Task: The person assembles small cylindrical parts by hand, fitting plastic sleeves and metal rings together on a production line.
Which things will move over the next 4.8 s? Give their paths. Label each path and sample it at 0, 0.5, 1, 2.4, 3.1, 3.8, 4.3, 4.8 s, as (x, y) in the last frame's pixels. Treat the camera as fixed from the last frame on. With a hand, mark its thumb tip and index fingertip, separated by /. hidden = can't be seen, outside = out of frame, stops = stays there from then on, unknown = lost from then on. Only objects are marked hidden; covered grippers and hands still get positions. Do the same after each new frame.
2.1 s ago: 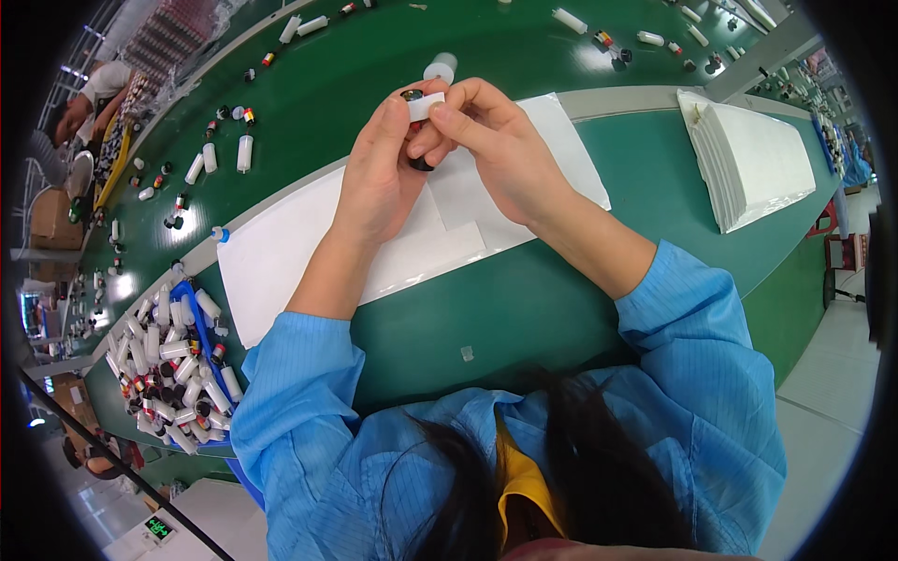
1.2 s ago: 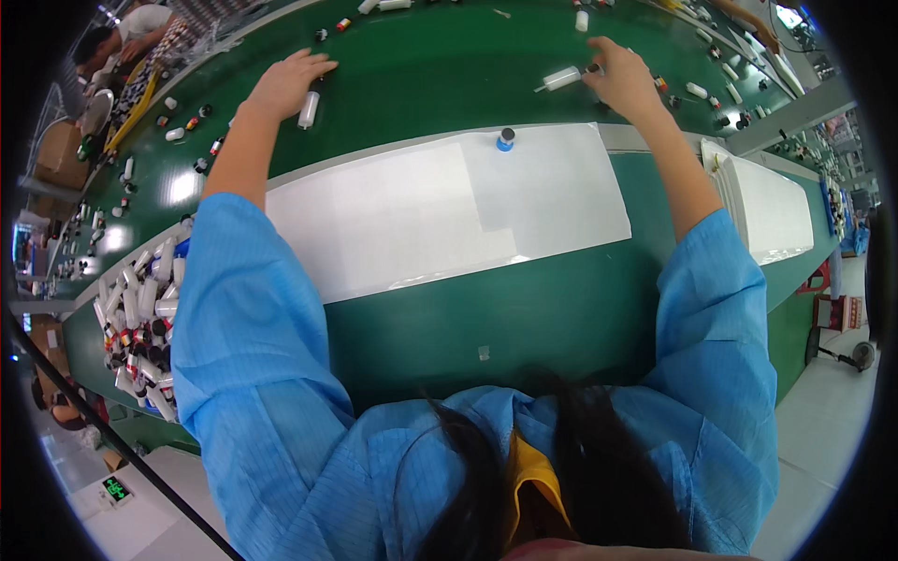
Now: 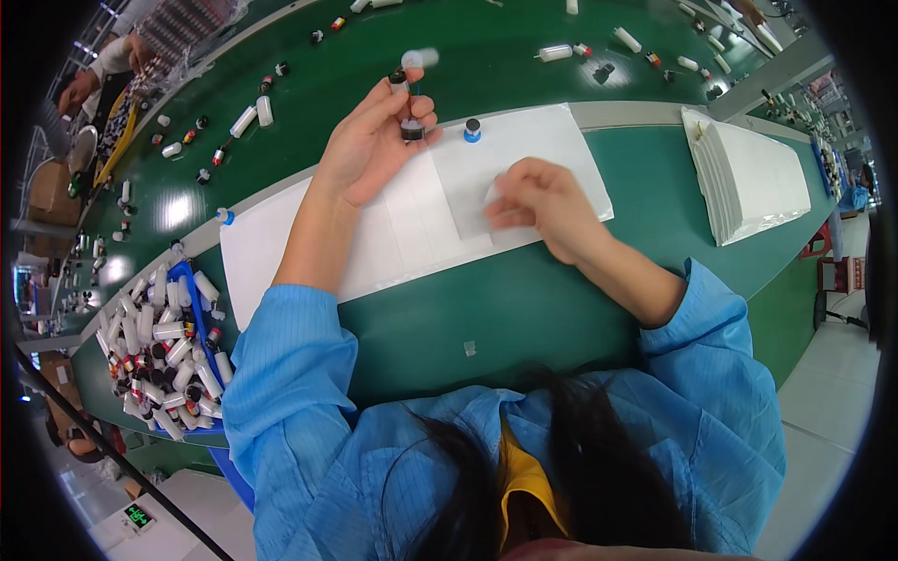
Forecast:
wired white cylinder assembly: (407, 90) (452, 98) (450, 118) (654, 76) stops
wired white cylinder assembly: (265, 97) (265, 97) (265, 97) (341, 127) (354, 99) (489, 67) (510, 66) (518, 82)
white adhesive strip: (494, 192) (449, 94) (443, 110) hidden hidden hidden hidden hidden
white adhesive strip: hidden hidden hidden hidden (497, 142) (461, 86) (453, 96) (454, 98)
left hand: (399, 89)/(423, 78) (437, 103)/(461, 72) (421, 88)/(494, 89) (328, 145)/(329, 131) (343, 114)/(347, 113) (430, 83)/(458, 71) (436, 108)/(461, 70) (428, 85)/(479, 73)
right hand: (504, 179)/(506, 189) (477, 89)/(470, 98) (461, 94)/(442, 99) (488, 247)/(485, 230) (502, 139)/(522, 147) (486, 82)/(482, 93) (476, 92)/(479, 104) (474, 91)/(470, 107)

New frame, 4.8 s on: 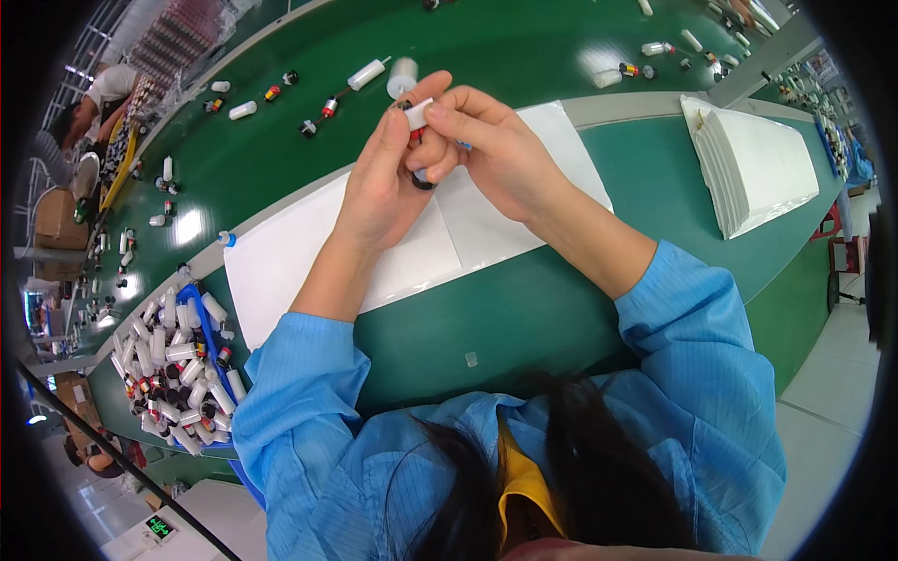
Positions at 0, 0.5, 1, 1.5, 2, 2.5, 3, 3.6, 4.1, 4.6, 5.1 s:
wired white cylinder assembly: (414, 123) (402, 138) (501, 34) (512, 55) stops
wired white cylinder assembly: (338, 100) (338, 100) (362, 76) (315, 122) (321, 126) (323, 135) (300, 135) (293, 138) (341, 102) (343, 103) (311, 121)
small blue and black cap part: (457, 140) (457, 140) (457, 140) (459, 120) (462, 101) (464, 81) (423, 142) (428, 141) stops
white adhesive strip: hidden hidden hidden hidden hidden hidden hidden hidden (394, 88) (387, 102) (383, 110)
left hand: (388, 106)/(447, 84) (391, 94)/(489, 138) (352, 86)/(341, 78) (311, 113)/(331, 102) (325, 115)/(345, 104) (329, 117)/(350, 106) (316, 117)/(337, 106) (316, 115)/(337, 104) (366, 106)/(393, 86) (383, 120)/(398, 80) (351, 102)/(400, 83)
right hand: (436, 106)/(435, 123) (437, 120)/(427, 95) (469, 81)/(460, 64) (421, 168)/(414, 161) (416, 174)/(409, 161) (448, 84)/(462, 91) (406, 154)/(406, 142) (413, 162)/(409, 156) (408, 81)/(410, 90) (402, 95)/(405, 111) (396, 105)/(397, 109)

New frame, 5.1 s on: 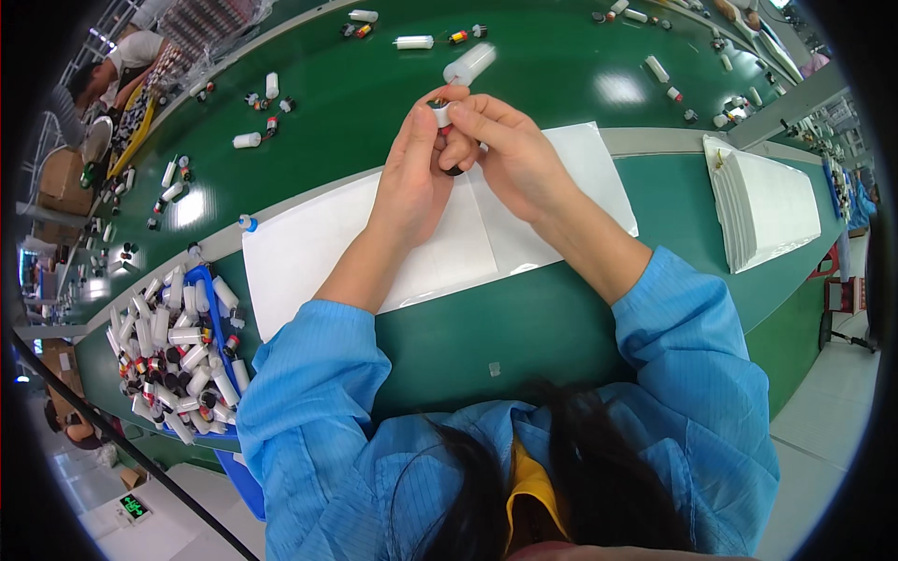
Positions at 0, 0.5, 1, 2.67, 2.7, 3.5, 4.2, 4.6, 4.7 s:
wired white cylinder assembly: (446, 116) (495, 87) (696, 91) stops
wired white cylinder assembly: (264, 133) (264, 133) (306, 113) (460, 107) (460, 104) (525, 54) (581, 73) stops
wired white cylinder assembly: (267, 94) (267, 94) (267, 94) (267, 94) (267, 94) (354, 52) (326, 98) (360, 113) (393, 101)
white adhesive strip: hidden hidden hidden hidden hidden hidden hidden (484, 166) (496, 122)
left hand: (411, 102)/(458, 91) (358, 105)/(349, 97) (297, 117)/(298, 113) (443, 121)/(463, 89) (444, 121)/(464, 89) (366, 60)/(361, 53) (316, 118)/(310, 113) (361, 104)/(377, 104) (384, 99)/(405, 94)
right hand: (459, 112)/(456, 116) (521, 86)/(520, 51) (463, 180)/(455, 173) (468, 110)/(468, 116) (470, 110)/(469, 116) (516, 67)/(523, 47) (461, 182)/(451, 176) (488, 173)/(493, 163) (501, 131)/(509, 129)

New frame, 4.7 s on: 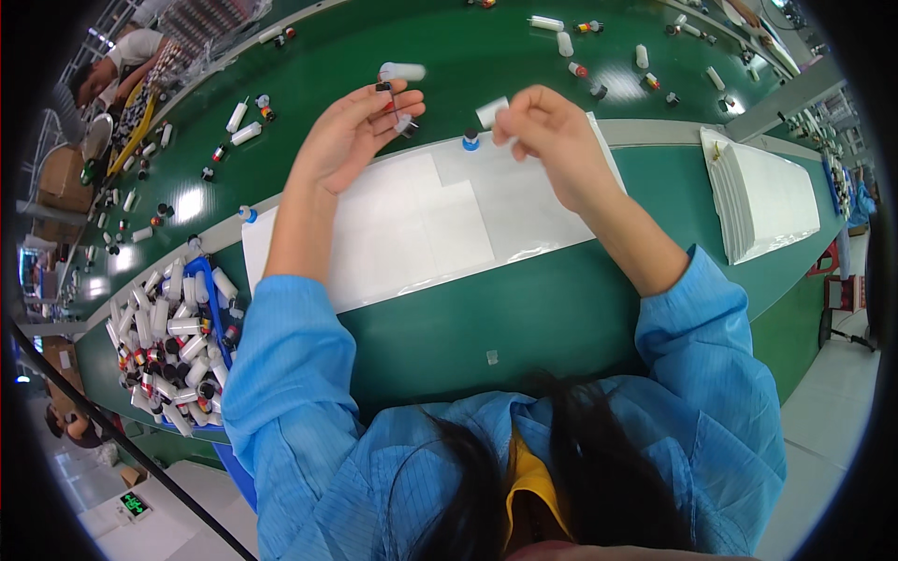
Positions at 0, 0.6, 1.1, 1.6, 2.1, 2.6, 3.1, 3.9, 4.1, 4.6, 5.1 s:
wired white cylinder assembly: (393, 93) (493, 109) (501, 103) (509, 93) (500, 87) (532, 57) (645, 81) stops
wired white cylinder assembly: (261, 122) (261, 122) (261, 122) (261, 122) (261, 122) (261, 122) (329, 103) (323, 111) (333, 116) (410, 119) (402, 134)
white adhesive strip: (492, 112) (514, 43) (518, 33) (472, 97) (461, 108) hidden hidden hidden hidden hidden hidden
white adhesive strip: hidden hidden hidden hidden hidden hidden hidden hidden hidden (475, 86) (457, 106)
left hand: (384, 92)/(404, 87) (476, 138)/(472, 127) (465, 111)/(495, 120) (462, 112)/(484, 82) (439, 96)/(488, 88) (372, 91)/(376, 84) (323, 89)/(341, 74) (313, 111)/(309, 106) (319, 110)/(313, 104) (415, 120)/(429, 126) (384, 159)/(375, 150)
right hand: (498, 120)/(506, 119) (488, 93)/(514, 54) (495, 93)/(534, 37) (499, 88)/(486, 104) (481, 100)/(475, 113) (517, 74)/(525, 35) (472, 157)/(465, 146) (458, 181)/(452, 184) (468, 188)/(468, 186) (478, 106)/(487, 101) (461, 106)/(471, 108)

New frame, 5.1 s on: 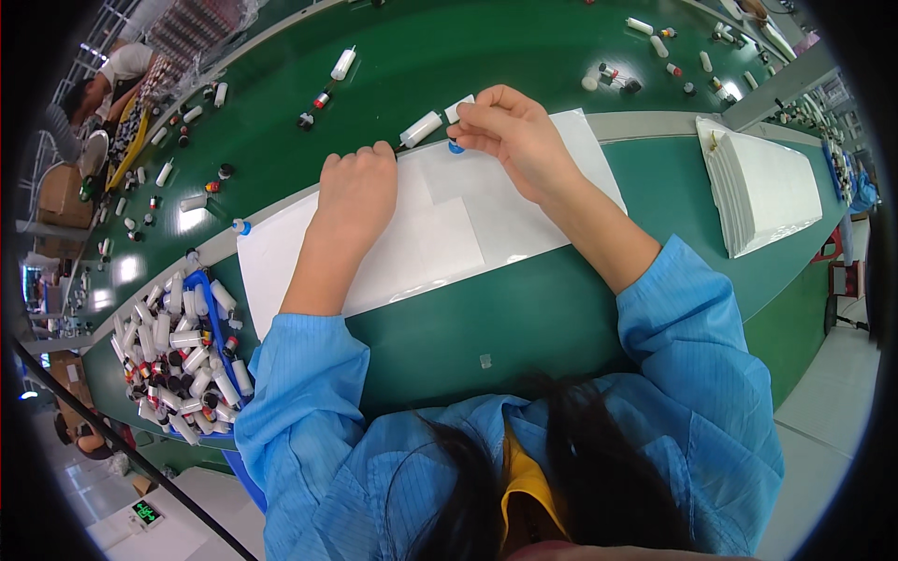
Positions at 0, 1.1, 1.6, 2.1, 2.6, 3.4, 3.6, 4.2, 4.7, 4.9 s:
wired white cylinder assembly: (410, 136) (390, 159) (359, 200) (556, 63) (630, 62) stops
wired white cylinder assembly: (327, 93) (327, 93) (327, 93) (327, 93) (358, 56) (374, 124) (377, 141) (369, 173) (548, 69) (608, 77)
wired white cylinder assembly: (209, 189) (209, 189) (209, 189) (209, 189) (209, 189) (209, 189) (209, 189) (209, 189) (307, 121) (314, 118)
white adhesive strip: (460, 108) (415, 121) (406, 136) hidden hidden hidden hidden hidden hidden hidden
white adhesive strip: hidden hidden hidden hidden hidden (462, 105) (423, 102) (416, 119) hidden hidden
left hand: (388, 164)/(377, 157) (399, 120)/(435, 94) (372, 123)/(458, 115) (385, 93)/(383, 83) (361, 65)/(362, 66) (402, 105)/(428, 80) (423, 118)/(438, 79) (381, 101)/(459, 120) (306, 125)/(303, 125) (306, 117)/(301, 111)
right hand: (465, 108)/(474, 110) (435, 118)/(434, 127) (426, 117)/(410, 121) (550, 75)/(553, 44) (441, 227)/(434, 215) (488, 101)/(492, 115) (449, 91)/(450, 107) (441, 104)/(430, 106) (552, 59)/(554, 31) (466, 173)/(459, 161)

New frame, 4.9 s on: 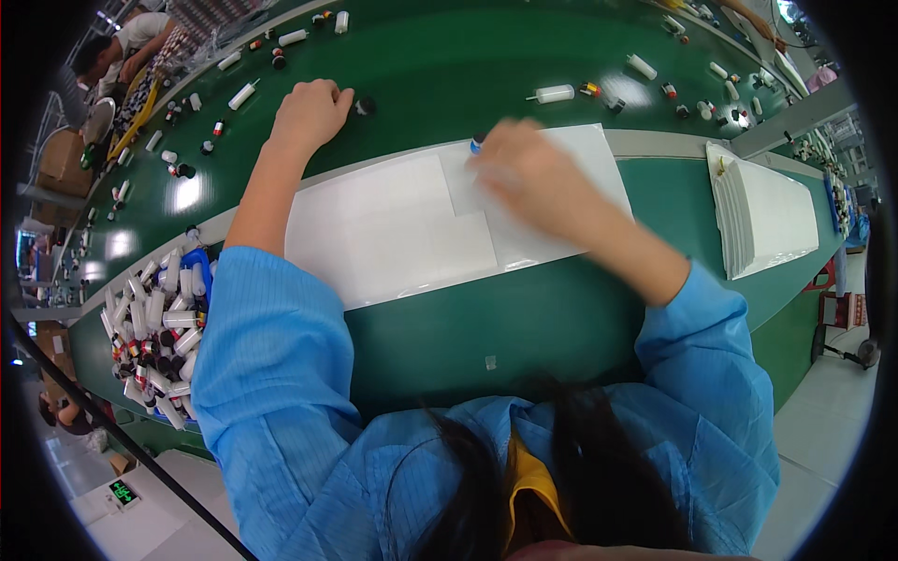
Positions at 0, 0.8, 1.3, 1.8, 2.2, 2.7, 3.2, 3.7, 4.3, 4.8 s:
wired white cylinder assembly: (347, 104) (356, 112) (459, 115) (503, 142) (491, 133) (471, 102) (487, 110) (497, 112) (571, 101) (620, 103)
wired white cylinder assembly: (223, 122) (223, 122) (223, 122) (223, 122) (223, 122) (223, 122) (223, 122) (223, 122) (223, 122) (328, 60)
white adhesive strip: hidden (496, 215) (496, 107) (546, 60) (562, 63) (497, 97) (494, 103) (490, 108) hidden hidden
left hand: (339, 102)/(333, 96) (360, 125)/(351, 112) (446, 92)/(465, 96) (493, 163)/(486, 145) (479, 122)/(506, 129) (469, 105)/(490, 88) (477, 108)/(505, 89) (463, 95)/(508, 90) (456, 88)/(454, 94) (332, 74)/(314, 71)
right hand: (499, 174)/(494, 162) (501, 204)/(512, 202) (519, 103)/(514, 116) (513, 106)/(549, 72) (548, 61)/(563, 78) (515, 92)/(522, 104) (507, 103)/(509, 123) (507, 103)/(502, 117) (548, 110)/(550, 79) (510, 181)/(503, 171)

